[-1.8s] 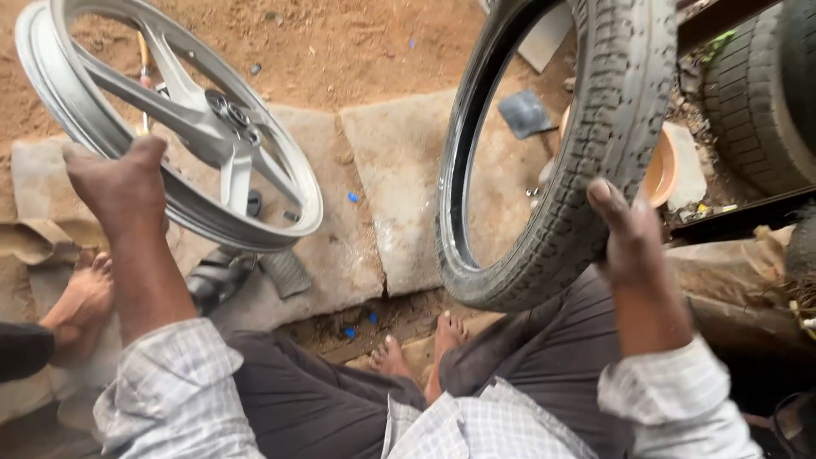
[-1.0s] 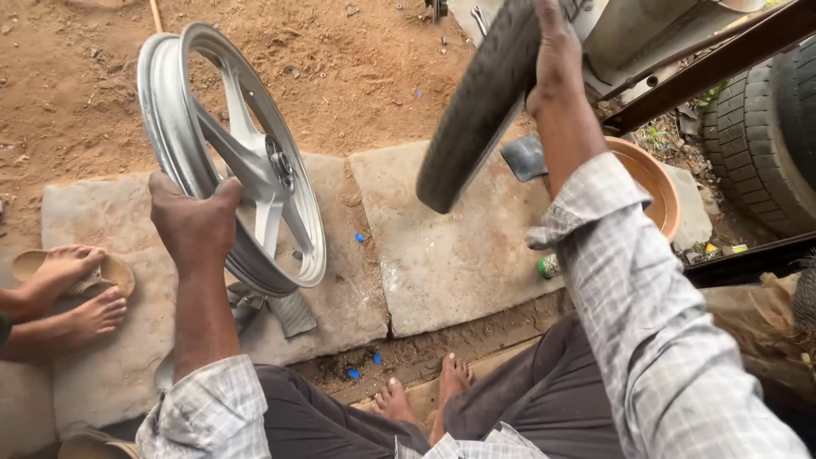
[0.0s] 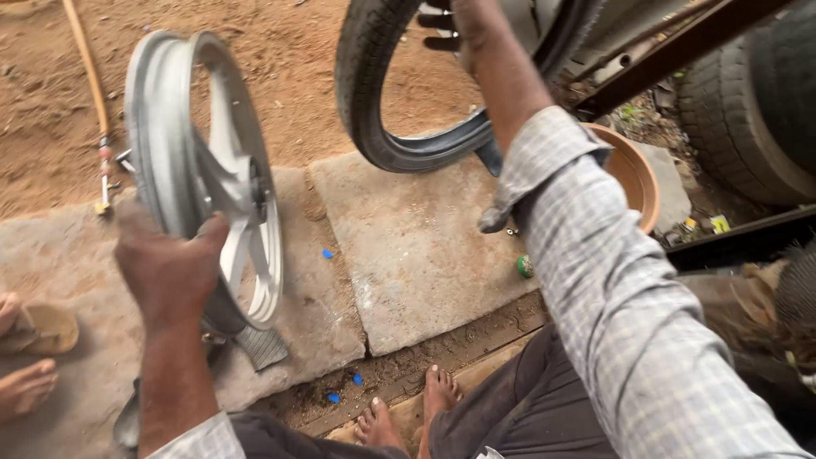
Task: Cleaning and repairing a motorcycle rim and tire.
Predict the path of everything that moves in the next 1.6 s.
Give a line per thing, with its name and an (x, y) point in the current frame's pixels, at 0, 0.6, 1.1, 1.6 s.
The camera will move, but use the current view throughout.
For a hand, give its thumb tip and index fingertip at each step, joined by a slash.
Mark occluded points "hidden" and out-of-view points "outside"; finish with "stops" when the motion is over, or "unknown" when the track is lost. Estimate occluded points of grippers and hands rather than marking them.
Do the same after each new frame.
black motorcycle tire: (465, 51) (483, 51) (486, 55) (493, 53)
left hand: (218, 218)/(155, 209) (224, 212)/(172, 207) (215, 212)/(157, 198) (215, 215)/(161, 202)
right hand: outside outside (424, 14)/(448, 3) (437, 22)/(477, 6)

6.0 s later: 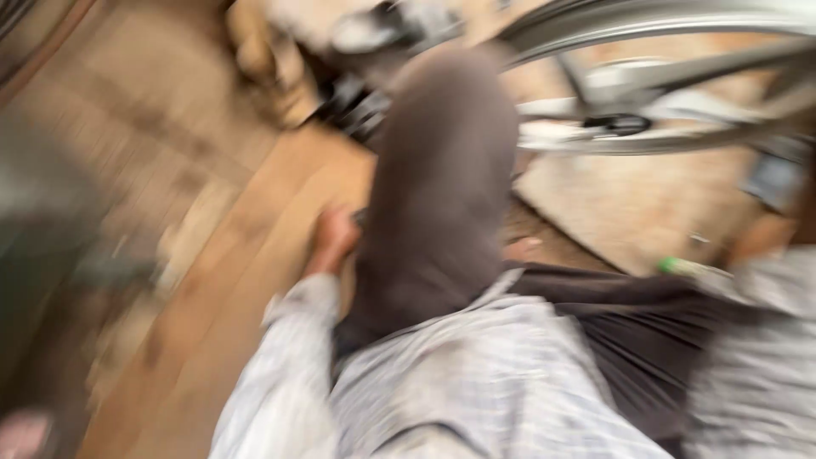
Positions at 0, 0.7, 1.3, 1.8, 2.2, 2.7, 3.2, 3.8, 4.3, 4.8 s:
silver alloy motorcycle rim: hidden outside (791, 91) (770, 81) (744, 78) (763, 88) outside outside (811, 126) (790, 110)
dark cleaning rag: hidden (782, 174) outside outside outside outside outside outside outside (809, 198)
left hand: (358, 216)/(355, 212) (798, 159)/(772, 122) (739, 77)/(698, 20) (700, 54)/(675, 1) (673, 34)/outside (727, 18)/outside (757, 79)/(741, 15) (795, 71)/outside (747, 74)/outside (724, 87)/outside

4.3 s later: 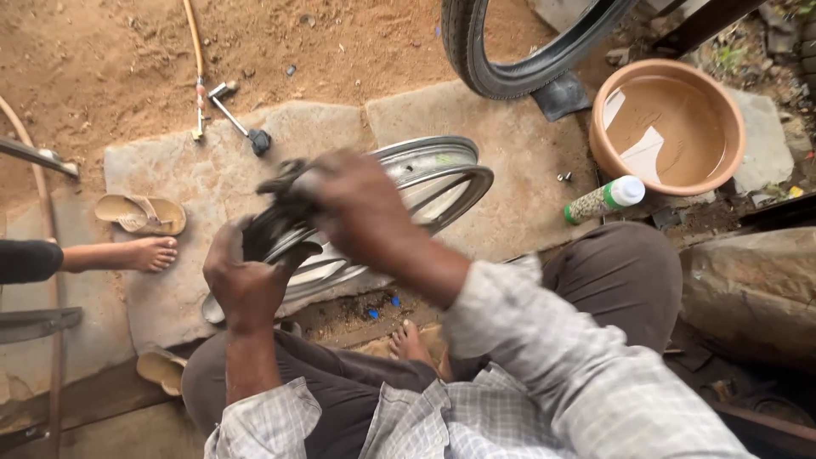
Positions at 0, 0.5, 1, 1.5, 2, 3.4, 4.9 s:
silver alloy motorcycle rim: (389, 210) (364, 222) (349, 234) (390, 202) (457, 186) (365, 209) hidden
dark cleaning rag: (291, 194) (491, 175) (469, 173) (479, 142) (350, 211) (465, 128) hidden
left hand: (314, 238)/(259, 218) (306, 263)/(246, 222) (369, 206)/(347, 175) (358, 216)/(316, 199) (374, 228)/(334, 212) (309, 233)/(278, 207) (375, 242)/(364, 244)
right hand: (321, 201)/(315, 186) (493, 183)/(491, 169) (477, 185)/(475, 173) (479, 156)/(505, 130) (380, 238)/(369, 208) (452, 169)/(481, 120) unknown

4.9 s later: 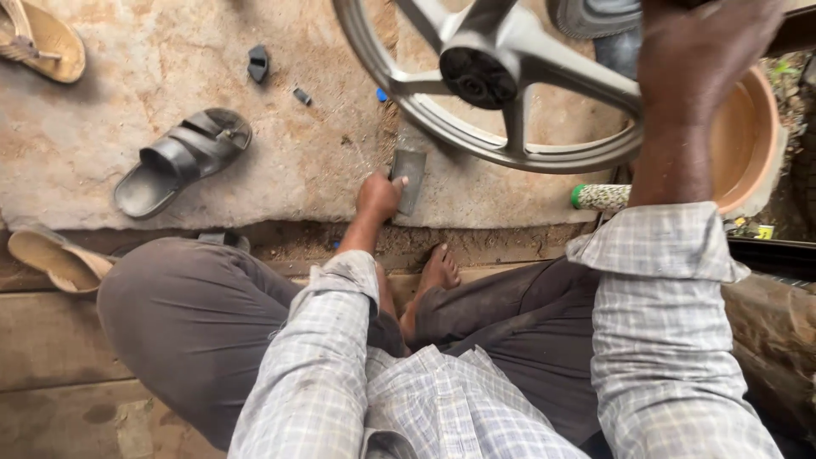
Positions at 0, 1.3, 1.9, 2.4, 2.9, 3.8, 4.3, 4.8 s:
silver alloy motorcycle rim: hidden (462, 159) (492, 127) (493, 125) (507, 109) (493, 136) (497, 110) (494, 91)
dark cleaning rag: hidden (555, 89) (586, 129) (602, 44) (588, 144) (554, 138) (510, 111) (498, 93)
small flat grey rubber piece: (407, 180) hidden (442, 194) stops
left hand: (403, 175)/(387, 173) (461, 180)/(391, 103) (429, 131)/(373, 94) (462, 139)/(380, 86) (485, 67)/(406, 58) (469, 89)/(389, 69) (468, 45)/(395, 42) (457, 10)/(381, 14)

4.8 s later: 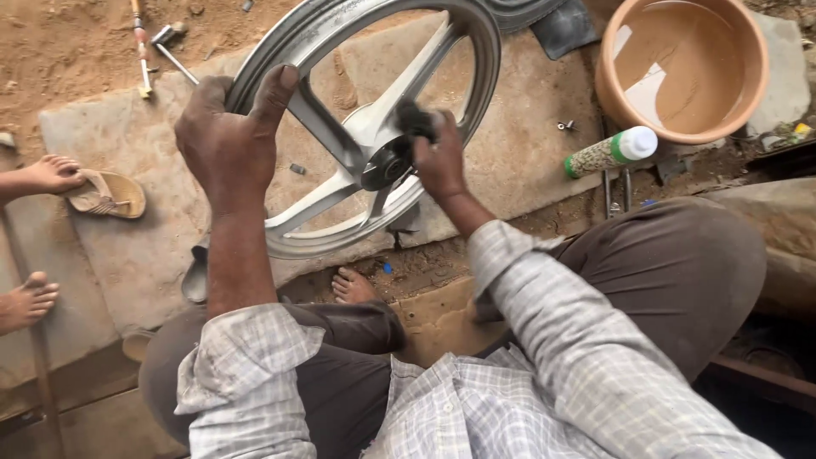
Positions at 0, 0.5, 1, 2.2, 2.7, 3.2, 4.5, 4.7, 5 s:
silver alloy motorcycle rim: (370, 130) (364, 133) (361, 136) (359, 141) (355, 141) (346, 143) (338, 150) (340, 152) (346, 153)
dark cleaning rag: (417, 122) (437, 147) (459, 58) (400, 125) (429, 172) (306, 112) (358, 169) (397, 285) (365, 222)
left hand: (288, 84)/(250, 108) (276, 85)/(247, 118) (272, 82)/(245, 118) (290, 93)/(254, 129) (270, 85)/(250, 116) (258, 76)/(256, 108) (281, 81)/(258, 102) (284, 82)/(253, 99) (311, 102)/(273, 89)
right hand: (411, 141)/(410, 134) (435, 134)/(435, 128) (451, 68)/(480, 44) (393, 136)/(405, 116) (438, 149)/(415, 143) (294, 118)/(299, 98) (345, 196)/(355, 168) (380, 256)/(391, 248) (363, 220)/(370, 200)

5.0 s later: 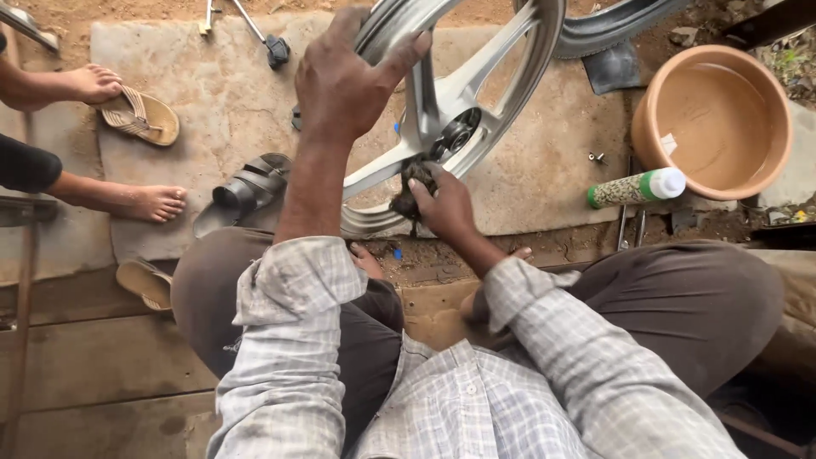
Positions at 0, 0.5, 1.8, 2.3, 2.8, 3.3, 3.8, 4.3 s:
silver alloy motorcycle rim: (436, 108) (437, 104) (447, 101) (441, 101) (444, 94) (445, 83) (458, 78) (464, 77)
dark cleaning rag: (414, 189) (410, 183) (428, 199) (416, 203) (425, 195) (497, 140) (497, 123) (486, 130)
left hand: (425, 48)/(381, 32) (420, 50)/(374, 29) (406, 52)/(370, 44) (392, 49)/(350, 33) (389, 47)/(349, 26) (386, 26)/(341, 18) (387, 26)/(350, 21) (396, 32)/(354, 17)
right hand: (414, 186)/(423, 169) (399, 181)/(412, 168) (446, 187)/(448, 182) (417, 201)/(425, 181) (411, 211)/(422, 193) (498, 138)/(515, 128) (488, 121)/(486, 105) (488, 117)/(501, 106)

